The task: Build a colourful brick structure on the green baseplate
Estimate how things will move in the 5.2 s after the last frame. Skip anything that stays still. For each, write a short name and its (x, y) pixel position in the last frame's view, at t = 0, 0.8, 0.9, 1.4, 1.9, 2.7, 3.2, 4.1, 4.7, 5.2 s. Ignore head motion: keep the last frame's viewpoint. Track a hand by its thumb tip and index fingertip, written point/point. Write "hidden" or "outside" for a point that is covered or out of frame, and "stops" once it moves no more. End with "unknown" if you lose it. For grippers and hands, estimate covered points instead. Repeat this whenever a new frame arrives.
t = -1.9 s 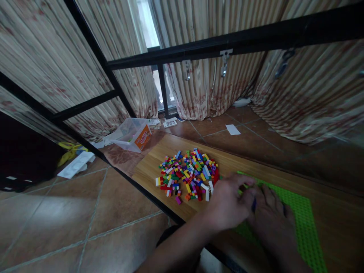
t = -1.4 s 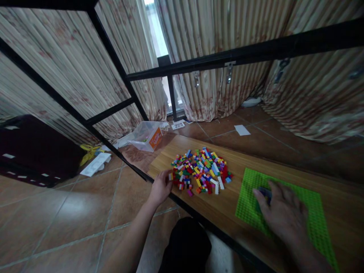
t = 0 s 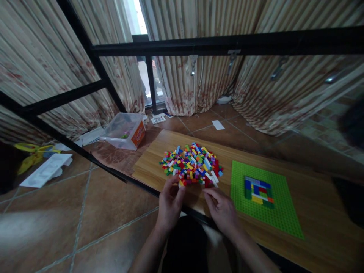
small white brick: (180, 184) (242, 166) (243, 167) (246, 171) (250, 175) (243, 174) (214, 155) hidden hidden hidden
yellow and red brick piece: (183, 183) (244, 166) (245, 168) (249, 176) (252, 172) (249, 176) hidden hidden hidden hidden
left hand: (186, 186)/(181, 177) (248, 171)/(245, 165) (250, 170)/(247, 169) (257, 171)/(254, 172) (255, 170)/(255, 169) (243, 169)/(243, 169) (215, 159)/(217, 157) (192, 169)/(193, 165) (187, 159)/(192, 160) (189, 159)/(193, 162)
right hand: (205, 193)/(199, 191) (253, 165)/(246, 168) (255, 164)/(246, 171) (258, 167)/(252, 174) (264, 166)/(255, 174) (254, 168)/(246, 174) unknown

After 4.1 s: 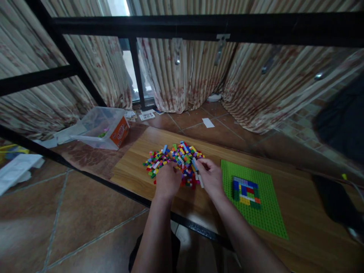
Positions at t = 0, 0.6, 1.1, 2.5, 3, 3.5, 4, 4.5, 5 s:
lime green brick piece: hidden hidden hidden (185, 163) (183, 165) (190, 161) (197, 158) (208, 160) (211, 148)
left hand: (178, 171)/(179, 167) (173, 161)/(178, 162) (175, 161)/(178, 164) (182, 151)/(191, 159) (184, 151)/(190, 156) (189, 156)/(193, 164) unknown
right hand: (196, 161)/(196, 162) (192, 160)/(183, 154) (189, 165)/(185, 159) (182, 167)/(179, 159) (189, 161)/(191, 153) (188, 164)/(190, 157) (201, 153)/(196, 152) (206, 152)/(205, 151) (207, 145)/(206, 144)

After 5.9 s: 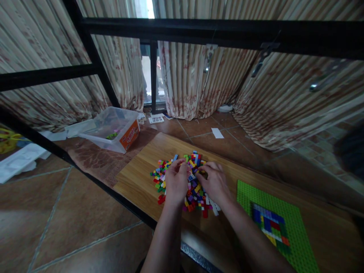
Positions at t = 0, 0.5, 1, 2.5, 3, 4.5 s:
left hand: (186, 163)/(188, 161) (188, 161)/(190, 170) (200, 169)/(201, 178) (190, 178)/(194, 176) (190, 181)/(194, 173) (192, 171)/(191, 167)
right hand: (197, 172)/(197, 170) (200, 169)/(199, 170) (203, 169)/(200, 172) (194, 155)/(197, 155) (193, 160)/(195, 158) (197, 153)/(197, 150)

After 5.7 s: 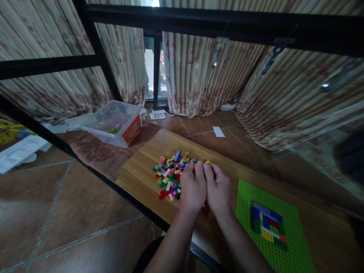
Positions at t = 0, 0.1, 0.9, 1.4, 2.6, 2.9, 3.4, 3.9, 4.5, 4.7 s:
yellow rectangular brick: (208, 162) (208, 162) (208, 162) (208, 162) (208, 163) (205, 164) (206, 162) (204, 163) (226, 175) (237, 183)
left hand: (201, 162)/(202, 174) (201, 163)/(202, 174) (195, 165)/(195, 172) (199, 163)/(201, 174) (190, 165)/(191, 165) (192, 165)/(191, 162) (202, 159)/(207, 162) (202, 160)/(207, 173) (196, 162)/(200, 173) (194, 168)/(196, 172)
right hand: (206, 164)/(200, 169) (206, 164)/(200, 169) (202, 167)/(201, 166) (203, 164)/(199, 172) (208, 163)/(207, 165) (205, 164)/(205, 165) (204, 169)/(206, 164) (202, 166)/(200, 161) (228, 174)/(226, 169) (237, 182)/(235, 177)

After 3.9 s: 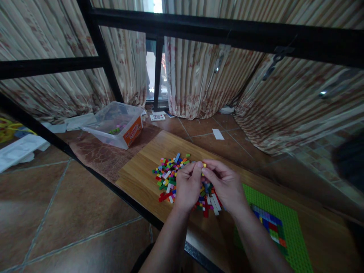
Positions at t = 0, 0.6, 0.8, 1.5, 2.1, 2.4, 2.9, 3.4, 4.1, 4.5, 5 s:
yellow rectangular brick: (205, 165) (227, 178) (237, 186) (217, 173) (287, 205) (313, 216) (315, 222) (298, 220) (265, 208) (265, 209) (269, 208)
left hand: (203, 163)/(208, 176) (197, 165)/(200, 176) (195, 170)/(196, 175) (189, 166)/(189, 165) (236, 186)/(239, 185) (249, 203)/(252, 200) (255, 205)/(255, 201) (256, 206)/(256, 201) (255, 207)/(258, 197) stops
right hand: (203, 169)/(201, 164) (228, 177)/(226, 172) (237, 185)/(235, 180) (217, 174)/(216, 170) (286, 208)/(292, 201) (312, 216)/(315, 210) (313, 223)/(309, 217) (301, 224)/(293, 215) (270, 212)/(262, 201) (269, 213)/(262, 203) (273, 212)/(266, 205)

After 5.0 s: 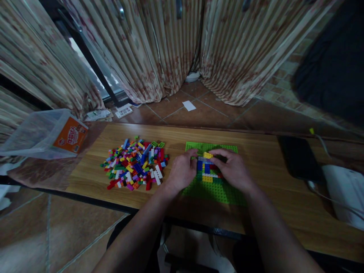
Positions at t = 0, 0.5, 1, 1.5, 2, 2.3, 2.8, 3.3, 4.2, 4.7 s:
small light blue brick: (163, 164) (163, 164) (163, 164) (163, 164) (163, 164) (163, 164) (163, 164) (165, 162) (169, 160) (200, 157)
left hand: (194, 160)/(199, 151) (194, 160)/(200, 153) (194, 161)/(202, 154) (198, 164)/(208, 158) (198, 168)/(204, 158) (197, 168)/(204, 159) (197, 169)/(203, 162) (165, 158)/(170, 156) (169, 163)/(170, 163) (198, 161)/(200, 158)

